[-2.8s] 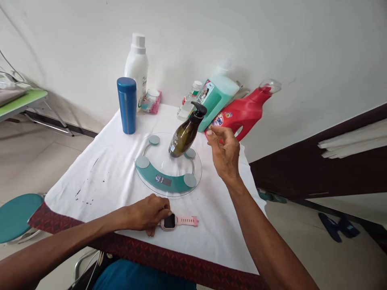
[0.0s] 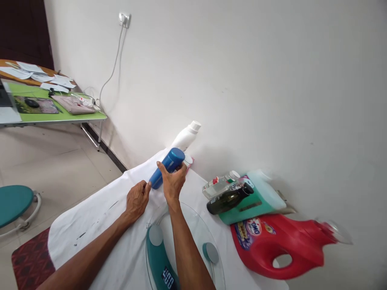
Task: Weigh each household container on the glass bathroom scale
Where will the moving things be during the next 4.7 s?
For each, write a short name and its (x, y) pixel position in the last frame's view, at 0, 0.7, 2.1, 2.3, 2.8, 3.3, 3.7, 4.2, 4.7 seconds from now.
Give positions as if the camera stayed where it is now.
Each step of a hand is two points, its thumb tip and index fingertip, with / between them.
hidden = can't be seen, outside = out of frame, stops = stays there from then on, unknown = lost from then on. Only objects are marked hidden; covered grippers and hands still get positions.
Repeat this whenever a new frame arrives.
blue plastic bottle: hidden (209, 188) (218, 237) (218, 237) (221, 237) (254, 236) (249, 233) (252, 235) (252, 235)
pink and teal wet wipes pack: (188, 161) (188, 161) (188, 161) (188, 161) (188, 161) (188, 161) (188, 161) (188, 161) (182, 168)

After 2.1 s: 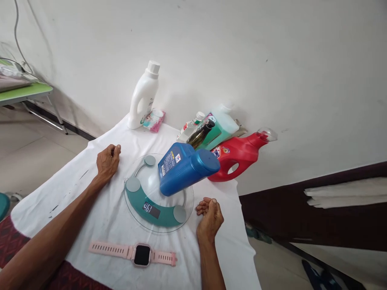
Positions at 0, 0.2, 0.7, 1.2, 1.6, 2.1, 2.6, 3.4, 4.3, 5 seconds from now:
blue plastic bottle: (184, 168) (184, 168) (185, 167) (214, 159) (210, 158) (214, 157) stops
pink and teal wet wipes pack: (154, 120) (154, 120) (154, 120) (154, 120) (154, 120) (154, 120) (154, 126) (168, 135) (170, 176) (170, 176)
right hand: (214, 199)/(204, 200) (210, 195)/(210, 193) (181, 165)/(195, 161) (208, 153)/(226, 151) (209, 155)/(234, 156) unknown

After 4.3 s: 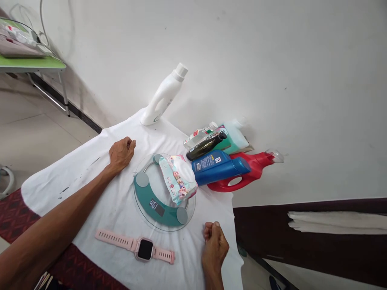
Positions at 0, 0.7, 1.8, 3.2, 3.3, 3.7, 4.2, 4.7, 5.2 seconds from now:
pink and teal wet wipes pack: (178, 177) (178, 177) (219, 204) (225, 207) stops
white detergent jug: (164, 95) (164, 95) (164, 95) (161, 96) (163, 95) (190, 139) (195, 166) (184, 155) (184, 155)
left hand: (133, 142)/(131, 148) (133, 141)/(130, 147) (133, 142)/(130, 148) (174, 88)/(160, 93) (175, 87)/(158, 94) (213, 130)/(180, 137) (221, 171)/(192, 175) (158, 152)/(148, 158) (141, 158)/(133, 164)
right hand: (218, 220)/(207, 224) (198, 203)/(212, 197) (217, 203)/(235, 207) unknown

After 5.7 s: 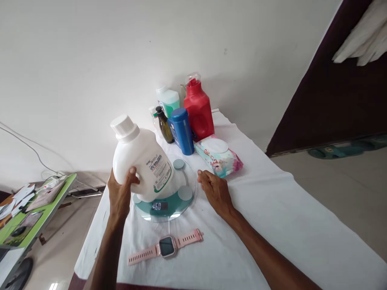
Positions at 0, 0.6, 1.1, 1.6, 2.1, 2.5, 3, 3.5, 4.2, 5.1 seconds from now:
dark olive pump bottle: (165, 127) (165, 127) (165, 127) (165, 127) (150, 126) (148, 167) (150, 172) (149, 172) (149, 172) (113, 148)
white detergent jug: (143, 163) (124, 129) (127, 125) stops
left hand: (131, 169)/(130, 176) (113, 117)/(113, 130) (112, 121)/(117, 129) (166, 112)/(161, 116) (147, 108)/(142, 114) (143, 146)/(141, 149) (148, 155)/(145, 157) (118, 186)/(122, 186) (142, 187)/(129, 174) (121, 148)/(113, 150)
right hand: (198, 169)/(200, 185) (200, 169)/(206, 184) (198, 170)/(205, 185) (197, 171)/(204, 184) (198, 169)/(202, 183) (195, 172)/(200, 185) (194, 174)/(200, 186) (194, 176)/(200, 186) (193, 176)/(200, 187) (194, 173)/(203, 185)

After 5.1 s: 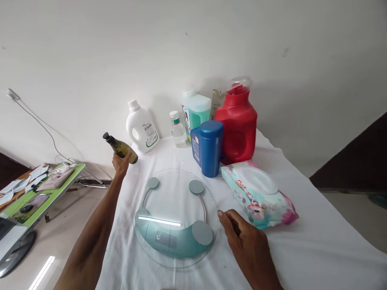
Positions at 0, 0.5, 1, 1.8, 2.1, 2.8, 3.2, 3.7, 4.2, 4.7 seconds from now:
dark olive pump bottle: (123, 150) (131, 141) (127, 143) stops
clear bottle with white cap and green neck label: (178, 130) (178, 130) (178, 130) (172, 129) (155, 151) (164, 196) (165, 196) (165, 196) (164, 199) (125, 153)
left hand: (132, 151)/(123, 151) (137, 146)/(127, 144) unknown

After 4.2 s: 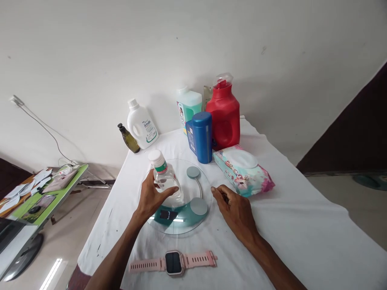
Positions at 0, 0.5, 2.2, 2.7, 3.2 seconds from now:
pink and teal wet wipes pack: (243, 171) (243, 171) (251, 166) (250, 164) (260, 157)
clear bottle with white cap and green neck label: (166, 180) (129, 147) (141, 145) stops
left hand: (177, 187)/(165, 174) (138, 151)/(128, 150) (248, 164)/(239, 146) (274, 180)/(242, 149) (256, 154)/(243, 137)

